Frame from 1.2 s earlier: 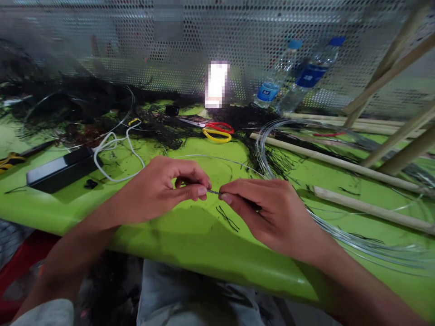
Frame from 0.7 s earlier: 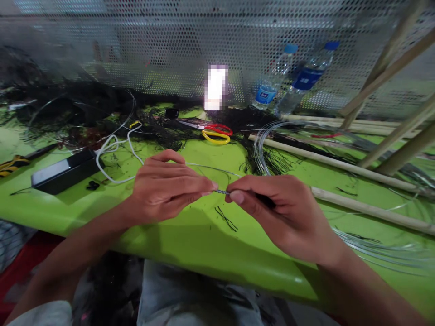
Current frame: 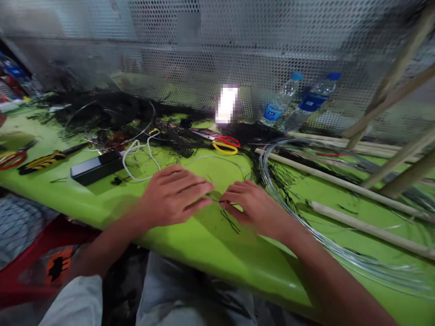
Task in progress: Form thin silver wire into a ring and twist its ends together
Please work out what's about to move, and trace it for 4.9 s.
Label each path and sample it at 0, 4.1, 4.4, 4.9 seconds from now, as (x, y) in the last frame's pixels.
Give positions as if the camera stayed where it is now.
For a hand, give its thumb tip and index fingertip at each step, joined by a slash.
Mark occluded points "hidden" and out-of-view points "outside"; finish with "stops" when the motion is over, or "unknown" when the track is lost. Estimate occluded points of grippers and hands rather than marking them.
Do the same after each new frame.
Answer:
yellow and black long-nose pliers: (53, 158) (155, 121) (287, 152) (278, 163)
left hand: (203, 196)/(207, 187) (156, 157)/(157, 138) (253, 180)/(271, 156) (186, 181)/(194, 181)
right hand: (222, 203)/(222, 204) (203, 190)/(195, 158) (257, 149)/(239, 150) (257, 175)/(241, 160)

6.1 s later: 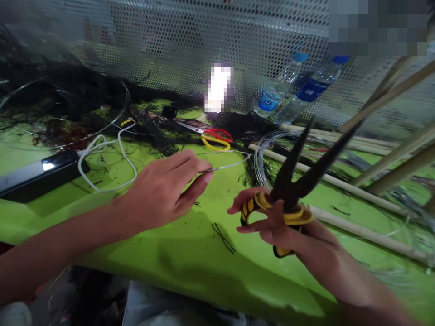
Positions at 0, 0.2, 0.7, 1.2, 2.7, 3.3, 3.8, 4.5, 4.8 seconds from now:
thin silver wire ring: (207, 163) (203, 152) (195, 159) (185, 148) (198, 165) (198, 167) (188, 159) (175, 124) (171, 116)
yellow and black long-nose pliers: (267, 202) (264, 208) (248, 208) (253, 206) (243, 211) (242, 212) (242, 213) (241, 207) (241, 207)
left hand: (208, 177)/(210, 177) (205, 166)/(206, 183) (216, 189)/(220, 203) (204, 189)/(211, 194) (208, 211)/(215, 225) (211, 216)/(216, 232) (208, 203)/(209, 214) (203, 198)/(204, 197) (199, 197)/(204, 190)

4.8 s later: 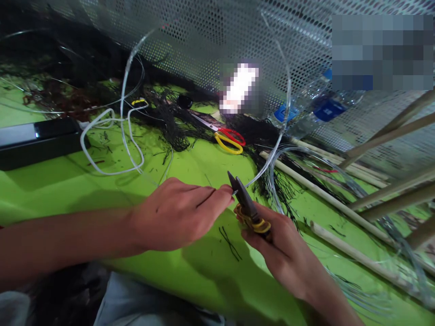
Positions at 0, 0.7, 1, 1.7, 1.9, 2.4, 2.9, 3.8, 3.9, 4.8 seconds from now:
thin silver wire ring: (206, 101) (158, 70) (123, 39) (160, 74) (165, 84) (168, 21) (188, 78) (185, 69) (188, 72) (172, 69)
yellow and black long-nose pliers: (251, 214) (235, 193) (222, 195) (226, 201) (226, 201) (226, 201) (232, 198) (235, 198) (234, 199) (228, 194)
left hand: (224, 198)/(229, 192) (195, 154)/(197, 154) (188, 123)/(187, 122) (197, 141)/(198, 124) (196, 141)/(198, 130) (200, 160)/(206, 149) (205, 173)/(212, 170) (208, 175)/(207, 175) (209, 176)/(205, 177) (206, 171)/(208, 165)
right hand: (245, 229)/(241, 224) (233, 202)/(238, 206) (225, 198)/(241, 201) (221, 96)/(227, 97) (229, 98)/(235, 101) (233, 180)/(244, 180) (237, 215)/(244, 226) (233, 222)/(223, 204) (233, 223)/(222, 204) (225, 214)/(222, 211)

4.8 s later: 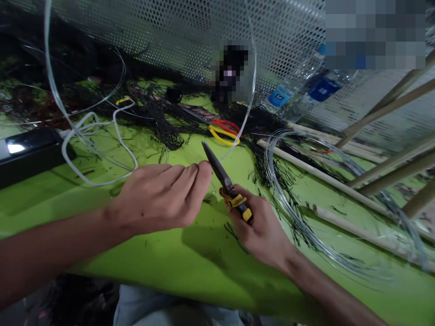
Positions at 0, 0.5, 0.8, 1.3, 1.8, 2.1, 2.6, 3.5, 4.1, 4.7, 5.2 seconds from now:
thin silver wire ring: (151, 59) (174, 81) (178, 101) (186, 116) (214, 156) (232, 168) (233, 170) (193, 120) (190, 75) (210, 104) (213, 104)
yellow and black long-nose pliers: (230, 190) (240, 203) (251, 198) (244, 197) (246, 196) (240, 208) (241, 217) (240, 212) (240, 212) (237, 209) (233, 205)
left hand: (204, 172)/(205, 165) (207, 179)/(212, 170) (207, 178)/(217, 169) (207, 181)/(220, 169) (216, 182)/(216, 183) (224, 194)/(227, 202) (232, 210)/(234, 221) (216, 200)/(224, 199) (207, 182)/(203, 180) (206, 190)/(210, 183) (206, 190)/(200, 188)
right hand: (228, 211)/(225, 208) (244, 231)/(236, 209) (249, 217)/(242, 211) (247, 217)/(251, 221) (243, 216)/(236, 200) (235, 226)/(228, 210) (228, 229)/(221, 210) (227, 230)/(221, 218) (246, 238)/(235, 215) (249, 234)/(249, 238) (240, 232)/(244, 237)

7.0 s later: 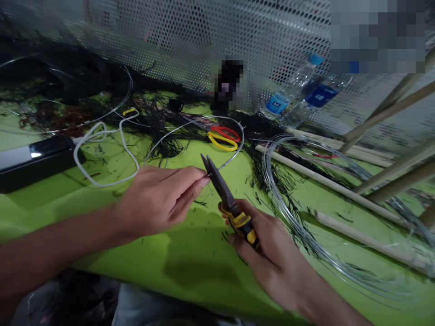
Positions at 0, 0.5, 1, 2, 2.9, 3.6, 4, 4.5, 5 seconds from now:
thin silver wire ring: (194, 149) (190, 147) (206, 150) hidden (233, 177) (216, 167) (217, 171) (210, 167) (208, 155)
yellow and black long-nose pliers: (231, 208) (231, 205) (269, 205) (325, 203) (257, 217) (258, 212) (259, 211) (254, 207) (255, 204)
left hand: (202, 177)/(199, 186) (204, 181)/(201, 186) (243, 167)/(254, 188) unknown
right hand: (233, 232)/(219, 211) (234, 231)/(222, 217) (288, 217)/(269, 208) (311, 241)/(277, 210) (244, 233)/(235, 213) (253, 232)/(242, 218) (258, 234)/(246, 210) (256, 229)/(246, 208) (255, 228)/(246, 205)

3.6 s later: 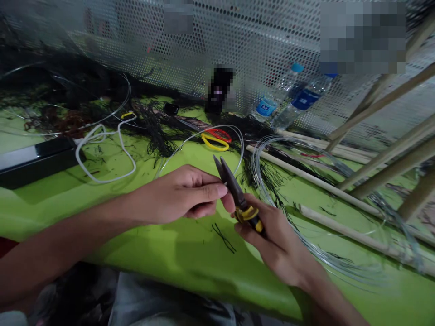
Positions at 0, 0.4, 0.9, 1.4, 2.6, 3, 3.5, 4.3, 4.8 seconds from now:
thin silver wire ring: (200, 161) (203, 165) (198, 163) (196, 152) (194, 152) (203, 160) stops
yellow and black long-nose pliers: (242, 203) (244, 203) (240, 200) (241, 197) (243, 191) (243, 197) (239, 200) (237, 201) (239, 197)
left hand: (233, 190)/(231, 213) (232, 196)/(229, 214) (220, 190)/(201, 206) (213, 184)/(200, 196) (213, 178)/(199, 192) (217, 179)/(209, 193) (221, 191)/(222, 205) (223, 189)/(210, 206) (219, 181)/(216, 193)
right hand: (237, 221)/(228, 209) (242, 223)/(233, 203) (241, 219)/(233, 202) (240, 218)/(234, 199) (240, 208)/(236, 206) (239, 212)/(232, 199) (236, 214)/(236, 212) (237, 216)/(233, 213) (235, 210)/(234, 210)

